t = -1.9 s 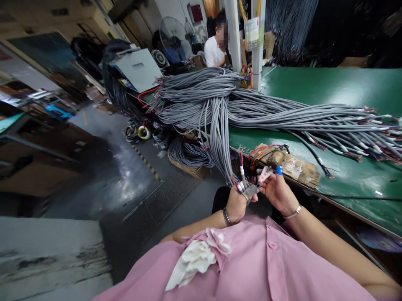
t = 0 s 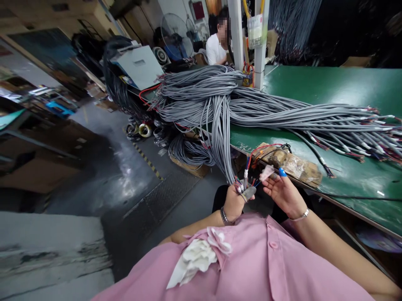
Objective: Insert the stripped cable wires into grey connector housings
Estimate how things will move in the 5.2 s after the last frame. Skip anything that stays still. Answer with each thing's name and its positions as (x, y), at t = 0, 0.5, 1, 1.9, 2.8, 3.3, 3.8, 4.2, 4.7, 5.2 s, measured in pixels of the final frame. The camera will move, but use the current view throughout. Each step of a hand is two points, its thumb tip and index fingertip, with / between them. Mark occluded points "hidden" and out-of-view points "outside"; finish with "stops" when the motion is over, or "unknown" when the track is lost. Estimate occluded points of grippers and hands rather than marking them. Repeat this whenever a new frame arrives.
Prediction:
bunch of grey cables with stripped coloured wires: (242, 185) (251, 199) (238, 203) (247, 194) (239, 189) (241, 190) stops
left hand: (255, 190)/(254, 191) (265, 210)/(266, 200) (236, 207)/(250, 202) (257, 200)/(255, 195) (249, 189)/(250, 197) (253, 192)/(251, 202) stops
right hand: (280, 171)/(270, 176) (275, 200)/(271, 192) (290, 204)/(286, 197) (259, 199)/(258, 196) (256, 192)/(257, 194) (254, 190)/(253, 192) (260, 186)/(261, 192) (256, 192)/(256, 195) stops

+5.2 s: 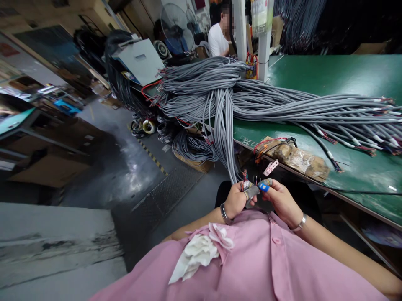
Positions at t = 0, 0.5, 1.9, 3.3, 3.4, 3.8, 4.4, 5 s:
bunch of grey cables with stripped coloured wires: (246, 186) (246, 185) (252, 178) (250, 176) (249, 177) stops
left hand: (259, 188)/(256, 197) (260, 189)/(255, 194) (266, 187)/(261, 193) (263, 185)/(261, 190) (262, 186)/(260, 192) (262, 181)/(259, 188) (262, 180)/(259, 189) (260, 178)/(259, 185)
right hand: (261, 186)/(261, 188) (259, 184)/(260, 187) (281, 162)/(269, 171) (282, 163)/(271, 169) (284, 161)/(271, 169) (281, 164)/(269, 169) (283, 163)/(269, 168) (278, 164)/(270, 169)

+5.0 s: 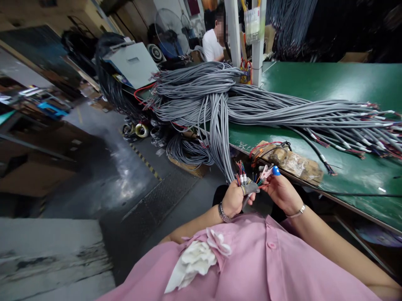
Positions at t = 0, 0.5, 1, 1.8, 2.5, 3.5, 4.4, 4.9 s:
bunch of grey cables with stripped coloured wires: (243, 181) (243, 182) (243, 183) (244, 182) (245, 184) (250, 195) (242, 189) (242, 189)
left hand: (256, 184)/(255, 191) (256, 184)/(256, 191) (257, 185)/(256, 192) (258, 184)/(257, 192) (256, 184)/(256, 191) (263, 201)/(258, 202) (256, 192)/(255, 199) (255, 190)/(254, 199)
right hand: (273, 168)/(265, 174) (277, 167)/(266, 172) (275, 168)/(266, 173) (275, 166)/(266, 170) (274, 168)/(265, 172) (260, 193)/(260, 193) (256, 188)/(258, 191) (255, 188)/(257, 191)

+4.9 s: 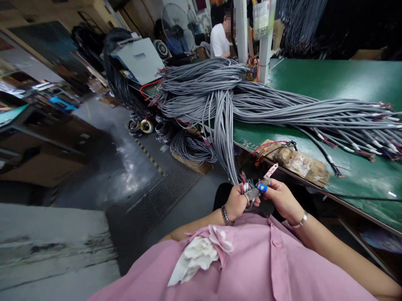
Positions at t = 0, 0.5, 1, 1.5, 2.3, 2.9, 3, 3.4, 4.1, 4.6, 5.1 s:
bunch of grey cables with stripped coloured wires: (245, 187) (242, 185) (242, 185) (242, 185) (245, 179) (250, 179) (250, 179) (247, 184) (249, 183) (244, 184) (248, 183)
left hand: (258, 189)/(257, 198) (254, 184)/(255, 193) (254, 186)/(256, 194) (255, 185)/(255, 194) (261, 185)/(260, 189) (265, 184)/(265, 191) (265, 185)/(265, 192) (262, 189)/(262, 194) (264, 186)/(263, 192) (258, 185)/(258, 190) (262, 184)/(260, 190)
right hand: (259, 186)/(261, 189) (259, 186)/(260, 188) (260, 188)/(261, 190) (260, 186)/(261, 188) (276, 167)/(268, 174) (279, 164)/(266, 170) (279, 164)/(267, 170) (280, 166)/(267, 171) (279, 166)/(267, 169) (277, 167)/(270, 170) (277, 168)/(269, 171)

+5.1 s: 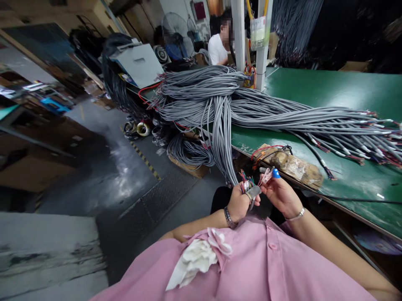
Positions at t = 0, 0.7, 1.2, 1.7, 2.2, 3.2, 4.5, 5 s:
left hand: (259, 187)/(258, 193) (254, 189)/(254, 193) (258, 184)/(258, 190) (258, 187)/(256, 192) (256, 182)/(255, 189) (257, 186)/(254, 191) (261, 187)/(253, 190) (262, 198)/(259, 192)
right hand: (273, 172)/(266, 174) (275, 171)/(265, 175) (275, 171)/(266, 176) (278, 170)/(268, 173) (276, 172)/(267, 175) (282, 170)/(268, 173) (277, 169)/(267, 172) (283, 180)/(276, 182)

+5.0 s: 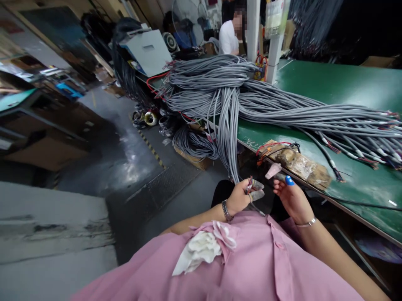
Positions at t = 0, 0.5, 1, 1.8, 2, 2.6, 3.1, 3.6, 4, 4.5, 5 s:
bunch of grey cables with stripped coloured wires: (249, 188) (256, 206) (254, 208) (255, 192) (254, 193) (252, 188) (245, 185) (246, 185) (248, 185) (251, 186) (254, 193)
left hand: (265, 194)/(262, 188) (262, 212)/(267, 208) (260, 216)/(267, 211) (262, 196)/(262, 184) (262, 197)/(260, 193) (264, 197)/(258, 200) (258, 185)/(255, 190) (261, 188)/(255, 196) (261, 188)/(255, 195) (262, 191)/(256, 198) (261, 202)/(257, 204)
right hand: (287, 178)/(280, 180) (273, 214)/(266, 203) (276, 213)/(269, 202) (266, 193)/(264, 191) (264, 192)/(266, 190) (264, 192)/(262, 192) (264, 189)/(266, 192) (261, 185)/(261, 186) (263, 186)/(264, 189) (267, 184)/(265, 182) (263, 190)/(263, 181)

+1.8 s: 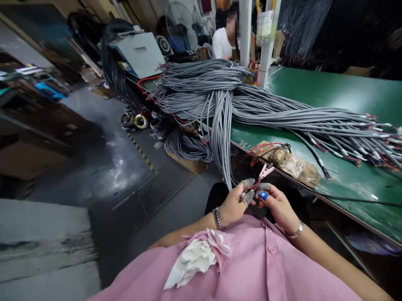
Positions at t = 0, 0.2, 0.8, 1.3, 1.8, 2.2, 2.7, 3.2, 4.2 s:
bunch of grey cables with stripped coloured wires: (249, 191) (248, 193) (246, 188) (239, 185) (240, 185) (242, 185) (245, 186) (248, 192) (247, 178)
left hand: (256, 195)/(255, 184) (256, 196)/(254, 193) (258, 197)/(252, 200) (251, 184)/(249, 190) (255, 188)/(249, 196) (255, 187)/(249, 195) (256, 191)/(250, 198) (255, 201)/(251, 204) (258, 185)/(254, 188)
right hand: (260, 193)/(257, 191) (258, 191)/(259, 190) (257, 191)/(256, 191) (257, 188)/(260, 191) (254, 185)/(254, 185) (256, 186)/(258, 189) (260, 184)/(259, 181) (257, 189)/(257, 181) (274, 165)/(263, 170)

